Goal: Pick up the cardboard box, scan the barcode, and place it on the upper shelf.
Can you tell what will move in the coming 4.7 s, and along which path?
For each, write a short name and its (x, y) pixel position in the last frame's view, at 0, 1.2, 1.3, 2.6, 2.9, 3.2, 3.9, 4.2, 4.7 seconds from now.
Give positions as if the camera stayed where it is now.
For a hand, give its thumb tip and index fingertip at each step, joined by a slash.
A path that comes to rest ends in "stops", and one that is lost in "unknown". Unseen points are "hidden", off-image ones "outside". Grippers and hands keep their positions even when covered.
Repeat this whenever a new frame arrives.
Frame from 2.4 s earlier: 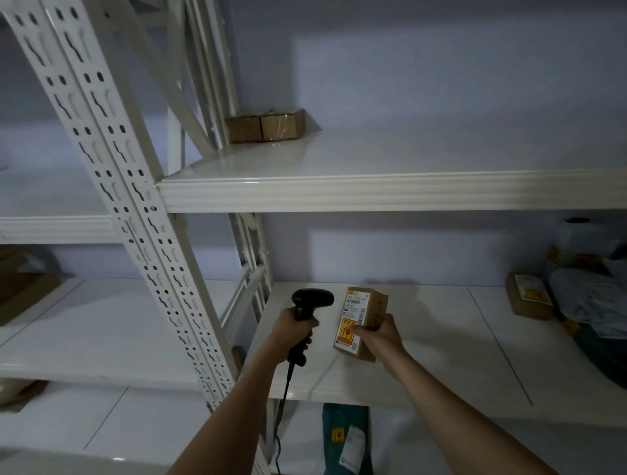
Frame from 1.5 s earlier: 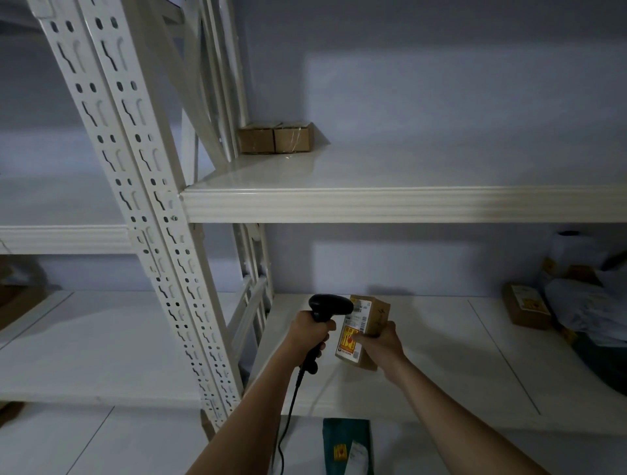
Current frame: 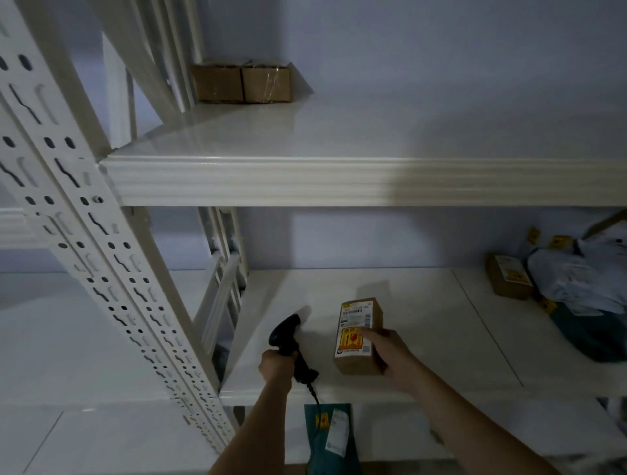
black handheld barcode scanner: (290, 348) (299, 359) stops
small cardboard box with yellow sticker: (359, 336) (396, 282) (414, 278) (331, 105) (311, 98) (309, 94) (316, 86) (309, 83) (309, 83)
left hand: (295, 354)/(290, 363) (434, 295)/(470, 300) (496, 292)/(568, 307) (302, 68)/(321, 72) (280, 78)/(294, 64) (289, 82)/(292, 80) (304, 67)/(301, 43) (447, 50)/(432, 27) outside
right hand: (354, 331)/(358, 330) (462, 296)/(442, 273) (528, 301)/(484, 260) (343, 92)/(338, 78) (329, 85)/(322, 75) (325, 81)/(321, 73) (337, 61)/(343, 21) (443, 46)/(447, 19) outside

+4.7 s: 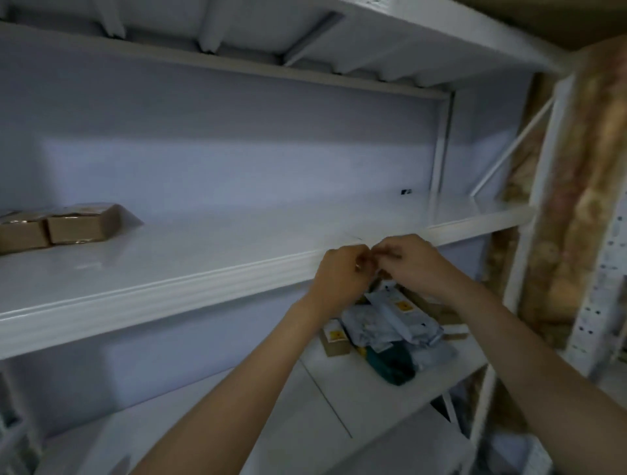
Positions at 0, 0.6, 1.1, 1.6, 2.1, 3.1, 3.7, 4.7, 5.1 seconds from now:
small cardboard box with yellow sticker: (334, 338) (334, 338) (334, 338) (335, 336) (325, 348) (324, 390) (228, 436) (171, 430) (178, 433)
left hand: (364, 261)/(367, 273) (385, 332)/(375, 338) (331, 332)/(334, 340) (333, 326)/(331, 331) (328, 339)/(319, 341) (327, 389)/(322, 389) (196, 466)/(200, 466) outside outside
right hand: (378, 259)/(367, 264) (409, 323)/(405, 332) (365, 319)/(362, 327) (341, 321)/(339, 330) (333, 336)/(337, 341) (338, 384)/(333, 384) (229, 450)/(237, 434) (158, 431)/(162, 429) (161, 434)/(171, 431)

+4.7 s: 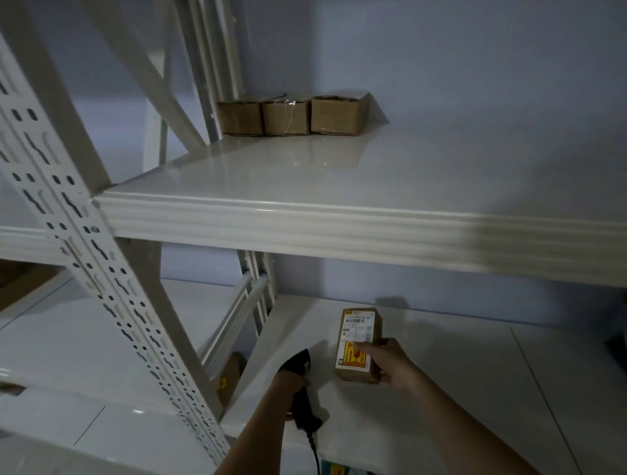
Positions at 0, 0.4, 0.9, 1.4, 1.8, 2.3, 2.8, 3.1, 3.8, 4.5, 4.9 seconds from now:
black handheld barcode scanner: (299, 389) (295, 381) (275, 369) (308, 355) (316, 357) (318, 360) (291, 383) (293, 390) (291, 398) (285, 387) (285, 387)
small cardboard box with yellow sticker: (359, 344) (362, 349) (356, 379) (380, 371) (385, 370) (385, 372) (384, 382) (373, 390) (367, 376) (402, 386) outside
left hand: (310, 385)/(300, 389) (309, 370)/(304, 374) (288, 372)/(286, 375) (324, 360)/(318, 365) (332, 366)/(328, 370) (335, 369)/(333, 372) (302, 393)/(301, 386) (303, 401)/(297, 403) (294, 371)/(281, 369) (356, 357)/(376, 322) (549, 415)/(526, 308)
right hand: (354, 348)/(356, 345) (355, 350)/(361, 349) (349, 379)/(368, 373) (367, 374)/(395, 368) (373, 373)/(403, 366) (372, 375)/(401, 368) (376, 380)/(389, 374) (367, 389)/(378, 382) (370, 362)/(399, 358) (459, 362)/(437, 345) outside

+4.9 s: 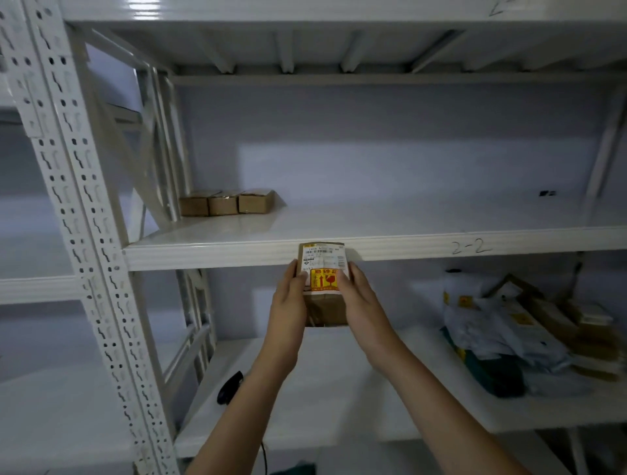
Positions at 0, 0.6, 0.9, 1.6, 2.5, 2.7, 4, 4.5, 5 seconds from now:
small cardboard box with yellow sticker: (323, 283) (321, 209) (306, 213) (287, 205) (285, 201) stops
left hand: (301, 271)/(302, 254) (323, 206)/(322, 187) (299, 204)/(298, 201) (266, 203)/(279, 192) (277, 206)/(276, 182) (291, 197)/(288, 185) (586, 335)/(591, 342) unknown
right hand: (337, 271)/(334, 257) (319, 229)/(331, 190) (299, 215)/(305, 198) (291, 205)/(293, 198) (286, 198)/(296, 178) (299, 191)/(309, 176) outside (610, 310)/(608, 314) (580, 311)/(575, 320)

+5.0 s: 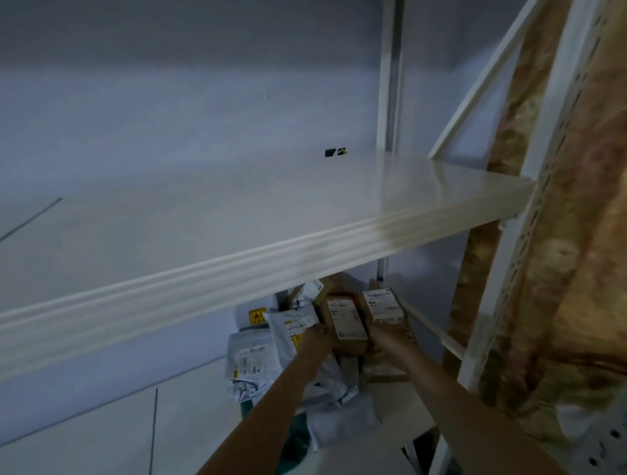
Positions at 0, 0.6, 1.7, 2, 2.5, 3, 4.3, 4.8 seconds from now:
small cardboard box with white label: (345, 323) (347, 313) (159, 400) outside outside outside outside outside
left hand: (326, 335)/(329, 335) (340, 314)/(341, 314) (142, 415)/(143, 402) outside outside outside outside outside
right hand: (365, 320)/(363, 329) (364, 313)/(362, 323) (145, 403)/(159, 387) outside outside outside outside outside

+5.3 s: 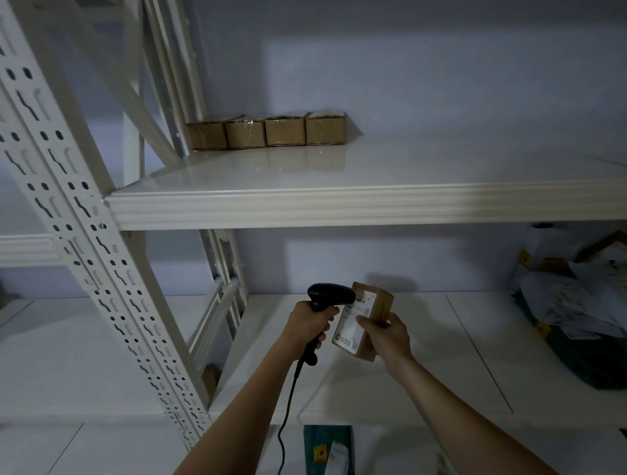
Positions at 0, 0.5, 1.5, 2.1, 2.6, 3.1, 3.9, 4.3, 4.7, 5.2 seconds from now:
black handheld barcode scanner: (320, 313) (318, 315) (313, 310) (312, 313) (289, 350) (278, 358) (294, 386) (294, 386) (294, 386) hidden
small cardboard box with white label: (362, 320) (361, 320) (358, 317) (358, 320) (362, 331) (346, 334) (387, 316) (546, 280) (536, 137) (403, 137)
left hand: (336, 309)/(331, 320) (332, 312)/(330, 320) (325, 310)/(324, 314) (325, 314)/(324, 315) (292, 353)/(290, 359) (283, 362)/(277, 370) (368, 292)/(372, 283) (523, 271)/(517, 230) (557, 174)/(529, 97) (377, 136)/(393, 132)
right hand: (359, 318)/(371, 312) (359, 317)/(369, 313) (354, 315)/(365, 310) (354, 318)/(366, 313) (362, 323)/(374, 326) (347, 335)/(355, 330) (408, 296)/(389, 300) (587, 283)/(548, 225) (521, 190)/(538, 102) (408, 140)/(404, 119)

